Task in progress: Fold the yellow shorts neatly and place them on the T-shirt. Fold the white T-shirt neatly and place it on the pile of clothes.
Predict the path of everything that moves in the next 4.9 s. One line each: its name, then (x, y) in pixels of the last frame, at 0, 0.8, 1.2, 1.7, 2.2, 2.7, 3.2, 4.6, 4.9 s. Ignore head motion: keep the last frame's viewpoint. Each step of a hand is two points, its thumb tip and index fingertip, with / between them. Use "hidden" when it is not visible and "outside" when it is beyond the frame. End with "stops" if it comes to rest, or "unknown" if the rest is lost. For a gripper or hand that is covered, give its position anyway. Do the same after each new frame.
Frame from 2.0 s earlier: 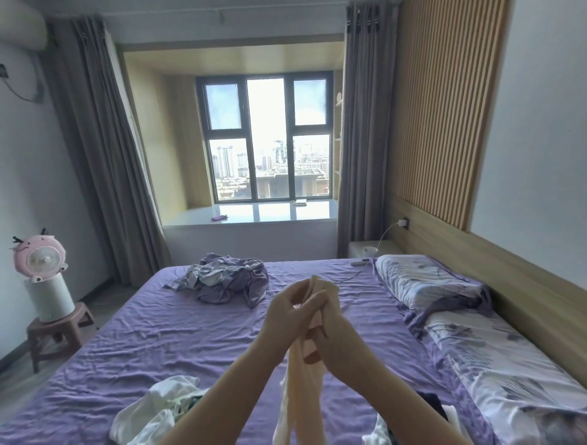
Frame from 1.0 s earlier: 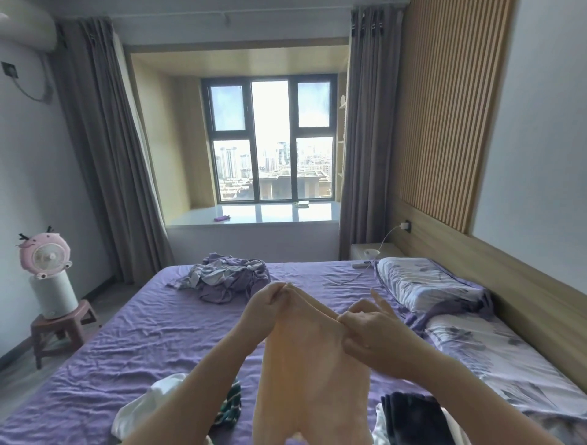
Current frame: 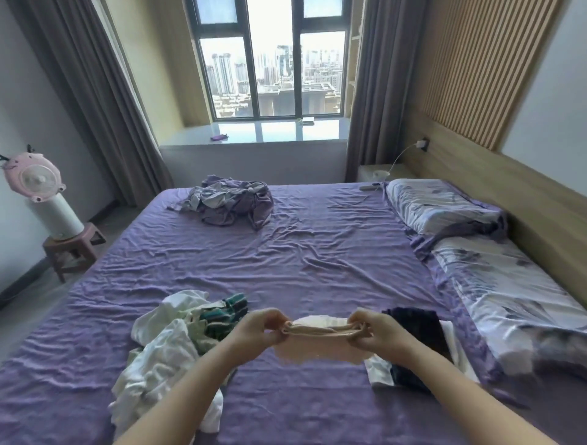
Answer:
pale yellow shorts: (320, 341) (317, 435) (310, 406) (308, 392) (324, 363) (408, 318) (434, 313) hidden hidden
white T-shirt: (158, 372) (158, 372) (158, 372) (158, 372) (158, 372) (158, 372) (158, 372) (158, 372) (167, 393)
left hand: (285, 341)/(292, 332) outside outside (298, 423)/(267, 419) (298, 396)/(294, 397) (375, 324)/(371, 319) (400, 324)/(393, 310) (218, 436)/(214, 441) (148, 412)/(139, 395)
right hand: (352, 341)/(349, 332) outside outside/(341, 431) (342, 426)/(363, 397) (353, 404)/(358, 382) (434, 333)/(440, 318) (437, 342)/(446, 325) (239, 419)/(241, 406) (185, 413)/(186, 392)

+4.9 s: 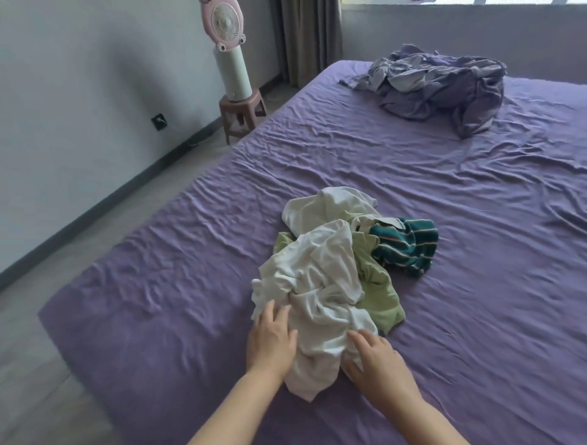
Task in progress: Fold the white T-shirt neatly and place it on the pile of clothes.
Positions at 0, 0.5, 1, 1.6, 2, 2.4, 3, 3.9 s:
white T-shirt: (314, 303) (317, 303) (337, 300) hidden hidden hidden hidden hidden
left hand: (296, 321)/(288, 294) (291, 275)/(279, 273) (374, 180)/(357, 188) unknown
right hand: (341, 352)/(344, 322) (328, 335)/(336, 304) (355, 248)/(377, 196) unknown

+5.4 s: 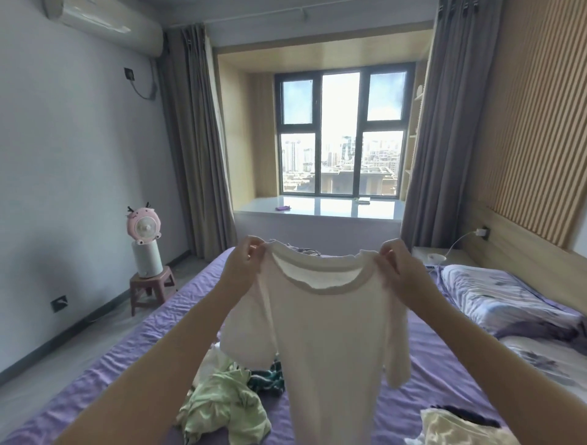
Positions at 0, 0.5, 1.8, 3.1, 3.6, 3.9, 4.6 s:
white T-shirt: (326, 344) (329, 372) outside outside outside outside outside
left hand: (265, 243)/(266, 247) (284, 274)/(259, 278) (167, 385)/(156, 370) (271, 402)/(267, 402) outside outside outside
right hand: (375, 255)/(379, 256) (408, 282)/(421, 285) (388, 434)/outside (360, 421)/(366, 432) outside outside outside/(395, 442)

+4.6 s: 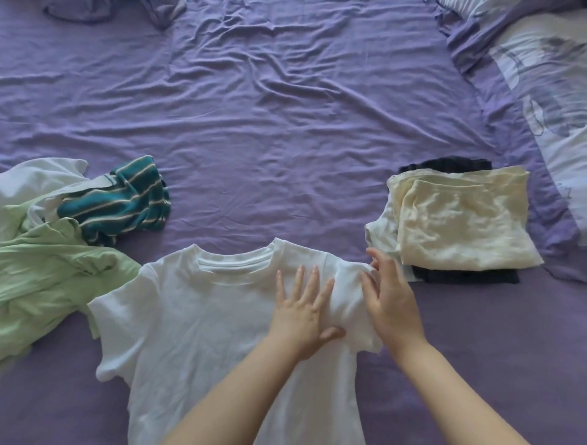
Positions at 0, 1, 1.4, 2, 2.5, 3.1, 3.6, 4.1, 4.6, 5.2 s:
white T-shirt: (243, 353) (246, 381) (239, 379) (215, 380) (239, 373) (251, 415) (252, 444) outside outside (240, 429)
left hand: (342, 324)/(330, 272) (289, 343)/(290, 307) (146, 353)/(156, 339) (102, 314)/(81, 331) (169, 327)/(181, 295) outside/(197, 406) outside outside outside outside
right hand: (363, 273)/(366, 251) (322, 372)/(314, 357) (226, 394)/(224, 354) (132, 355)/(135, 306) (221, 350)/(221, 313) outside/(227, 431) outside outside outside outside

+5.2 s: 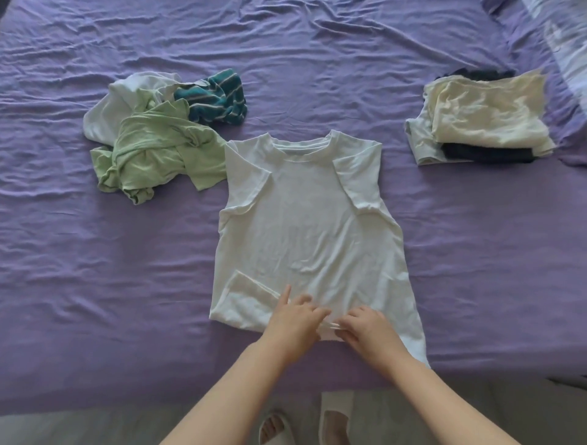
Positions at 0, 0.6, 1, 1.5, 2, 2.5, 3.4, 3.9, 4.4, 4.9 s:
white T-shirt: (312, 240) (314, 205) (307, 167) (300, 156) (303, 154) (307, 162) (299, 160) (300, 170) (304, 165) (269, 152)
left hand: (316, 324)/(326, 301) (290, 229)/(271, 238) (271, 146)/(255, 155) (271, 136)/(251, 140) (278, 157)/(286, 144) (348, 176)/(339, 154) (262, 183)/(268, 163) (293, 218)/(274, 195) (341, 184)/(342, 187) (265, 170)/(282, 182)
right hand: (335, 335)/(338, 335) (362, 222)/(352, 223) (350, 141)/(354, 150) (335, 121)/(354, 138) (351, 135)/(365, 130) (362, 154)/(359, 131) (275, 195)/(276, 177) (349, 195)/(348, 181) (365, 194)/(375, 176) (278, 193)/(275, 168)

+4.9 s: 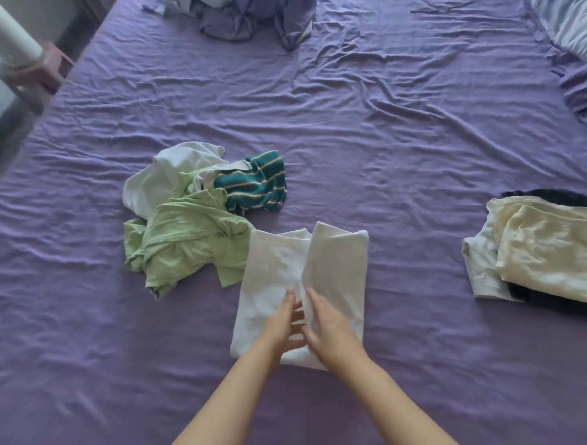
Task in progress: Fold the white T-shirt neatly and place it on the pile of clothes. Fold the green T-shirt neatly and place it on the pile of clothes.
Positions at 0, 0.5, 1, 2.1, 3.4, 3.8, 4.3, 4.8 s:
white T-shirt: (303, 294) (291, 302) (270, 306) (411, 272) outside outside hidden hidden
left hand: (295, 291)/(312, 302) (307, 335)/(291, 300) (243, 333)/(236, 333) (360, 244)/(361, 241) (451, 255)/(456, 259) (363, 269)/(360, 271) (225, 271)/(226, 270) (173, 231)/(168, 215)
right hand: (305, 323)/(306, 287) (301, 267)/(283, 258) (279, 269)/(259, 258) (433, 246)/(433, 247) (576, 250)/(582, 225) (404, 260)/(400, 239) (273, 254)/(271, 244) (224, 223)/(222, 206)

